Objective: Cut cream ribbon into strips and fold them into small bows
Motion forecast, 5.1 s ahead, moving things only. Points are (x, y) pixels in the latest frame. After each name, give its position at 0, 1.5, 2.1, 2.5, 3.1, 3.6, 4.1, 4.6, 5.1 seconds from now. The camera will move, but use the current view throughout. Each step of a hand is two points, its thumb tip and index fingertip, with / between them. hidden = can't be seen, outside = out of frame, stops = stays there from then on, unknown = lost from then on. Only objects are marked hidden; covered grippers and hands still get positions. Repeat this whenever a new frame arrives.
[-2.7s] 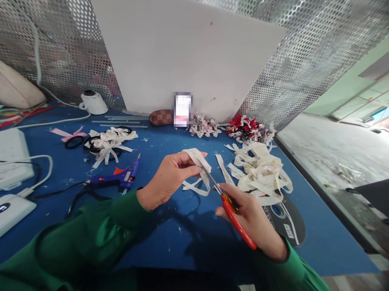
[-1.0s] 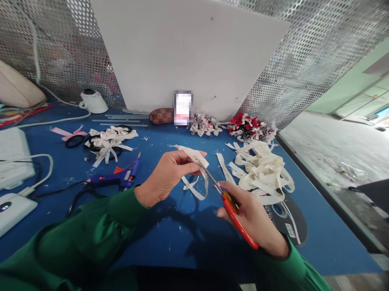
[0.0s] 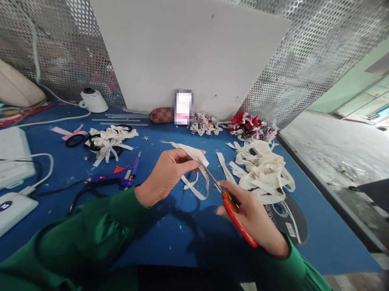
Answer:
right hand: (213, 204)/(214, 189) (216, 205)/(217, 195) (216, 208)/(217, 195) (215, 209)/(217, 197) (215, 207)/(218, 198) (216, 205)/(216, 191) (214, 208)/(216, 192) (216, 209)/(217, 195) (216, 208)/(218, 197)

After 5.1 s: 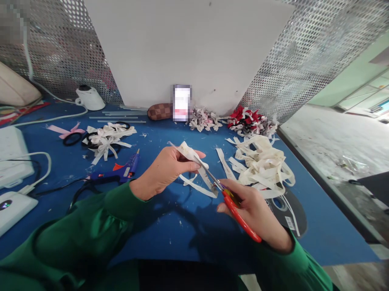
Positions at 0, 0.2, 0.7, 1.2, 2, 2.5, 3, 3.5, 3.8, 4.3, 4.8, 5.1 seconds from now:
left hand: (204, 166)/(206, 158) (205, 162)/(205, 154) (203, 158)/(203, 151) (202, 160)/(203, 152) (203, 159)/(203, 153) (205, 159)/(203, 152) (204, 160)/(203, 151) (205, 163)/(205, 155) (202, 154)/(201, 148) (202, 159)/(202, 151) (202, 161)/(202, 151) (202, 164)/(204, 152)

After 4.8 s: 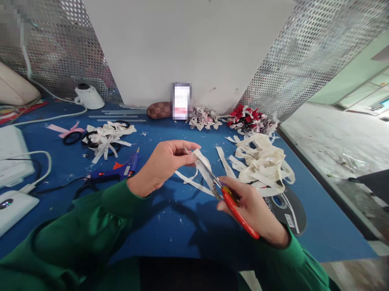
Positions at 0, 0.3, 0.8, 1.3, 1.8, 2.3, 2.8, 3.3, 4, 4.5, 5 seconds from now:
red and yellow handled scissors: (229, 195) (229, 195) (227, 193) (228, 196) (227, 196) (234, 185) (223, 182) (219, 183) (242, 214) stops
long cream ribbon: (204, 171) (205, 173) (204, 171) (204, 175) (204, 176) (204, 177) (204, 181) (200, 182) (198, 194) stops
left hand: (201, 159)/(201, 149) (202, 162)/(203, 150) (199, 157)/(200, 147) (202, 161)/(203, 149) (202, 163)/(203, 150) (203, 161)/(202, 150) (210, 168)/(208, 158) (211, 166)/(210, 169) (211, 169)/(209, 176) (209, 174)/(209, 180) (213, 176)/(210, 182)
right hand: (214, 203)/(215, 190) (214, 202)/(215, 191) (212, 199)/(214, 188) (213, 201)/(214, 191) (212, 203)/(214, 191) (219, 196)/(219, 176) (205, 188)/(208, 169) (200, 180)/(206, 168) (223, 218)/(225, 193) (225, 216)/(226, 195) (224, 213)/(225, 198)

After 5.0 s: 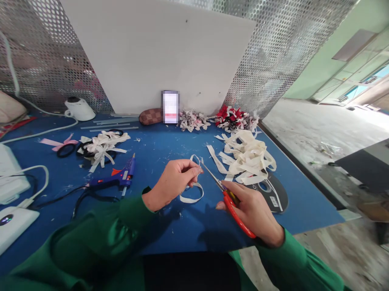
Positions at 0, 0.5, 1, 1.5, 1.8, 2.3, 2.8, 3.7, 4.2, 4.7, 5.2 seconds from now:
red and yellow handled scissors: (230, 198) (229, 197) (234, 197) (217, 196) (214, 196) (217, 198) stops
long cream ribbon: (193, 186) (188, 180) (191, 178) (184, 173) (184, 172) (191, 160) (199, 145) (209, 125) stops
short frayed cream ribbon strip: (216, 159) (216, 159) (216, 159) (216, 159) (216, 159) (216, 159) (216, 159) (216, 157) (198, 153) (185, 161) (189, 145)
left hand: (204, 169)/(202, 174) (189, 151)/(188, 156) (186, 180)/(185, 177) (179, 160)/(179, 162) (185, 176)/(181, 175) (190, 164)/(188, 168) (185, 153)/(174, 136) (191, 165)/(194, 162) (197, 156)/(196, 153) (195, 154)/(191, 157) (178, 136)/(176, 142)
right hand: (218, 200)/(218, 188) (223, 194)/(226, 184) (222, 196)/(228, 182) (221, 201)/(222, 186) (214, 197)/(216, 192) (184, 181)/(179, 152) unknown

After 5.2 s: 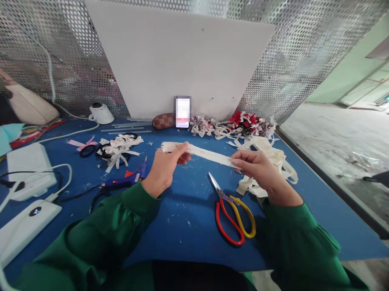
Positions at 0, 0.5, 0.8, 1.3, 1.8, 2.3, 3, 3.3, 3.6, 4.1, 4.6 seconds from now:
red and yellow handled scissors: (229, 208) (229, 208) (229, 208) (229, 208) (229, 208) (229, 208) (226, 205) (229, 207) (254, 187) (228, 185) (226, 191)
short frayed cream ribbon strip: (204, 154) (187, 138) (184, 138) (181, 169) (188, 200) (202, 197) (187, 197) (185, 197) (184, 197) (185, 189) (193, 186)
left hand: (191, 142)/(188, 148) (145, 119)/(148, 121) (144, 120)/(147, 121) (162, 122)/(167, 126) (213, 170)/(207, 183) (218, 176)/(211, 188) (207, 164)/(204, 173) (204, 160)/(201, 169) (202, 157)/(199, 163) (198, 153)/(196, 159) (202, 159)/(201, 165)
right hand: (230, 160)/(232, 166) (243, 156)/(243, 157) (240, 157)/(238, 153) (230, 177)/(228, 175) (220, 170)/(218, 163) (219, 167)/(216, 167) (242, 223)/(231, 197) (242, 222)/(234, 195) (244, 199)/(243, 174) (215, 193)/(216, 181) (211, 194)/(215, 182)

